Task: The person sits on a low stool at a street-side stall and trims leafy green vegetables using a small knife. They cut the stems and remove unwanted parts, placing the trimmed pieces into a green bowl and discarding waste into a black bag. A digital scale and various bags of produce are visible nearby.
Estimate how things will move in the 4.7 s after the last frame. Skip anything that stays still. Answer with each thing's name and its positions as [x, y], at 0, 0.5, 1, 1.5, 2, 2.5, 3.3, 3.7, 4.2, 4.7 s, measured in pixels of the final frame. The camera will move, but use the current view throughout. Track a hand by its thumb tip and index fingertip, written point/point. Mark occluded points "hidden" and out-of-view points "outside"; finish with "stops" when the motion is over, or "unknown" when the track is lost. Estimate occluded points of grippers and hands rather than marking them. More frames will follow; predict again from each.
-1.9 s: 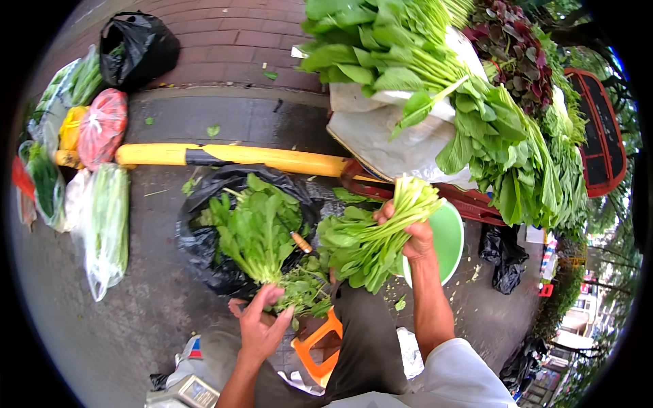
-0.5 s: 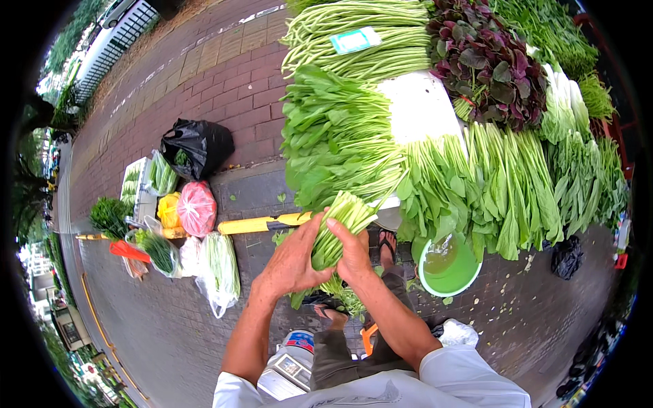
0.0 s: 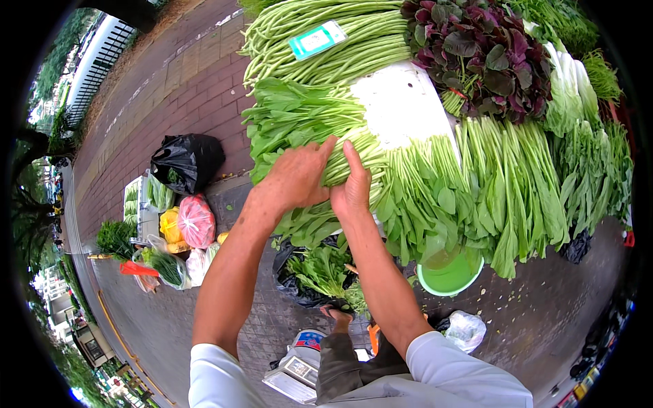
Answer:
left hand: [321, 192]/[330, 140] [330, 186]/[340, 141] [336, 199]/[325, 150] [308, 195]/[317, 147] [311, 195]/[317, 147] [307, 258]/[290, 234] [326, 309]/[321, 302] [309, 302]/[302, 296] [304, 310]/[294, 303] [306, 312]/[298, 307]
right hand: [345, 146]/[347, 147] [352, 175]/[358, 175] [388, 126]/[399, 126] [370, 136]/[377, 141] [367, 133]/[378, 133] [359, 246]/[356, 240] [363, 270]/[362, 267] [357, 259]/[363, 256] [356, 263]/[359, 258] [368, 269]/[367, 266]

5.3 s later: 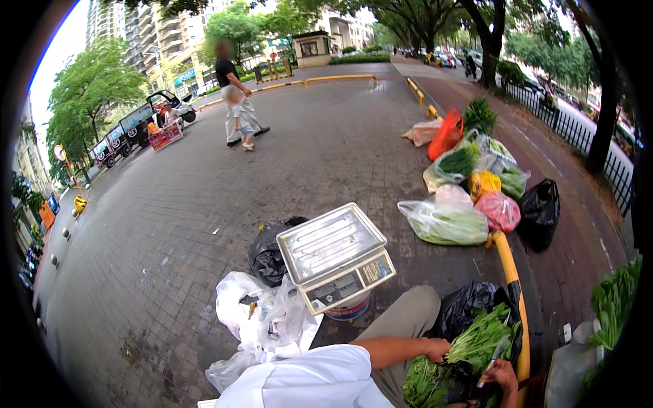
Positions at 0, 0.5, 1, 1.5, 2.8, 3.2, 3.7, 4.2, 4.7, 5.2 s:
small curved knife with wooden handle: [494, 359] [494, 357] [466, 372] [448, 367] [522, 324] [515, 330] [502, 330] [485, 333] [481, 338] [455, 360]
small bunch of leafy green stalks: hidden hidden hidden hidden [494, 337] [466, 346] [462, 342] [451, 342] [441, 343] [456, 318]
left hand: [440, 363]/[435, 357] [471, 330]/[474, 330] [499, 297]/[500, 300] [493, 296]/[496, 295] [490, 338]/[493, 338] [487, 336]/[490, 339] [488, 330]/[492, 328] [481, 326]/[485, 329] [473, 333]/[476, 336] [490, 299]/[489, 303]
right hand: [489, 372]/[490, 369] [489, 364]/[490, 363] [460, 372]/[462, 378] [443, 365]/[446, 369] [504, 334]/[501, 341] [498, 336]/[497, 335] [493, 336]/[491, 348] [481, 337]/[479, 352] [475, 342]/[473, 354] [447, 364]/[450, 367]

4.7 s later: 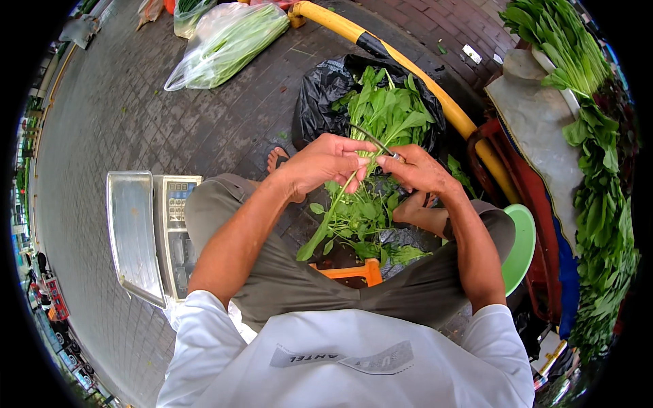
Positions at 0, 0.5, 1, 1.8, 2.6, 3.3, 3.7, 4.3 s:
small curved knife with wooden handle: [384, 148] [377, 171] [366, 173] [404, 135] [401, 137] [387, 143] [378, 161] [368, 165]
small bunch of leafy green stalks: [335, 206] [317, 170] [299, 172] [336, 182] [355, 184] [352, 193] [335, 169] [323, 166]
left hand: [367, 160]/[375, 152] [345, 102]/[351, 105] [344, 94]/[349, 98] [377, 136]/[379, 137] [378, 140]/[387, 136] [374, 147]/[385, 141] [347, 105]/[356, 103] [337, 93]/[349, 96]
right hand: [381, 160]/[392, 171] [372, 180]/[378, 179] [365, 179]/[372, 178] [394, 154]/[398, 160] [390, 150]/[394, 157] [381, 158]/[384, 165] [378, 170]/[380, 167] [379, 169]/[379, 166]

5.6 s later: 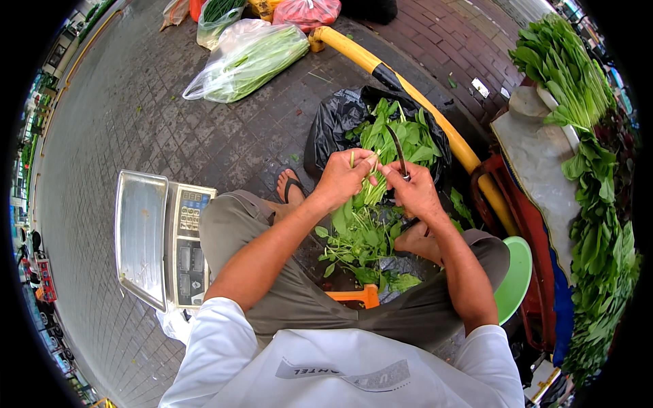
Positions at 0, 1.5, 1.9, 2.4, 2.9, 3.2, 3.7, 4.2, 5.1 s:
small curved knife with wooden handle: [400, 158] [397, 178] [383, 196] [380, 198] [383, 197] [401, 183] [428, 177] [405, 178] [419, 160]
small bunch of leafy green stalks: [349, 204] [339, 190] [330, 185] [336, 178] [342, 176] [346, 178] [352, 212] [364, 215] [357, 223]
left hand: [374, 156]/[379, 157] [356, 134]/[366, 133] [344, 122]/[351, 125] [344, 122]/[351, 127] [344, 124]/[352, 130] [350, 119]/[359, 125] [379, 147]/[384, 154] [387, 176]/[398, 180] [384, 171]/[390, 178]
right hand: [386, 169]/[387, 175] [385, 184]/[387, 186] [376, 200]/[380, 200] [370, 198]/[379, 196] [374, 194]/[379, 196] [393, 184]/[397, 184] [419, 195]/[421, 193] [392, 172]/[396, 174] [411, 170]/[404, 176]

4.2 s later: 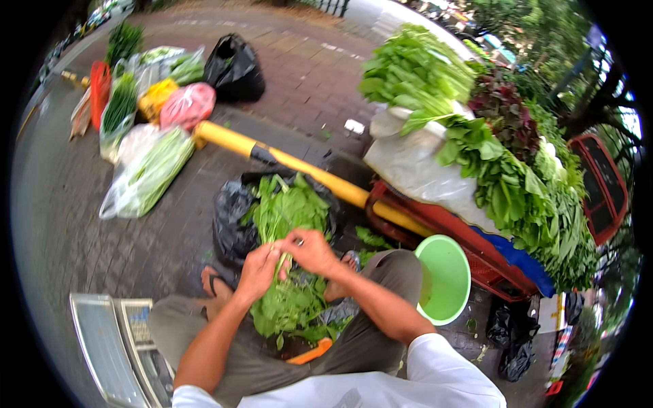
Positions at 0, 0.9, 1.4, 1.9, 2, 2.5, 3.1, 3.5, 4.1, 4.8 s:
small curved knife with wooden handle: [298, 243] [304, 224] [287, 244] [287, 246] [284, 246] hidden hidden hidden hidden [301, 218]
small bunch of leafy green stalks: [276, 286] [274, 293] [267, 296] [267, 300] [268, 303] [248, 288] [238, 284] [238, 282] [234, 279] [239, 287]
left hand: [281, 248]/[293, 247] [279, 244]/[287, 247] [272, 242]/[281, 246] [274, 247]/[285, 247] [274, 249]/[286, 247] [238, 223]/[250, 222] [229, 218]/[241, 216] [227, 215]/[240, 217] [226, 214]/[237, 216] [252, 222]/[252, 227]
right hand: [285, 242]/[290, 243] [299, 235]/[298, 242] [291, 252]/[297, 256] [290, 254]/[296, 256] [290, 255]/[296, 259] [302, 279]/[283, 261] [306, 275]/[311, 275] [298, 278]/[303, 278] [283, 270]/[290, 265] [299, 228]/[304, 229]

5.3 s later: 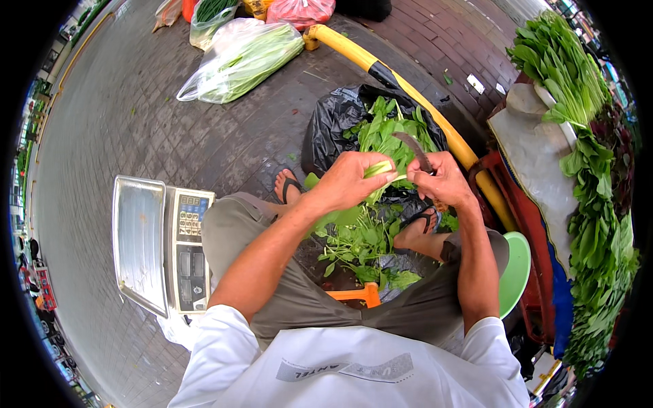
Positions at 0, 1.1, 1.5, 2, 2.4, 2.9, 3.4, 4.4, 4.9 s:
small curved knife with wooden handle: [420, 156] [389, 164] [374, 165] [380, 166] hidden hidden hidden [423, 166] [413, 167]
small bunch of leafy green stalks: [342, 207] [345, 223] [346, 229] [348, 229] [327, 202] [315, 187] [315, 182] [333, 210] [345, 215]
left hand: [391, 179]/[390, 174] [374, 162]/[378, 161] [360, 164]/[369, 159] [369, 167]/[377, 162] [329, 124]/[338, 122] [315, 109]/[319, 115] [323, 116]/[323, 120] [379, 164]/[378, 165] [394, 185]/[394, 177]
right hand: [409, 175]/[411, 179] [389, 175]/[392, 180] [378, 178]/[381, 181] [382, 175]/[382, 175] [373, 198]/[363, 177] [370, 195]/[377, 194] [362, 192]/[367, 194] [419, 177]/[424, 183] [404, 179]/[404, 188]

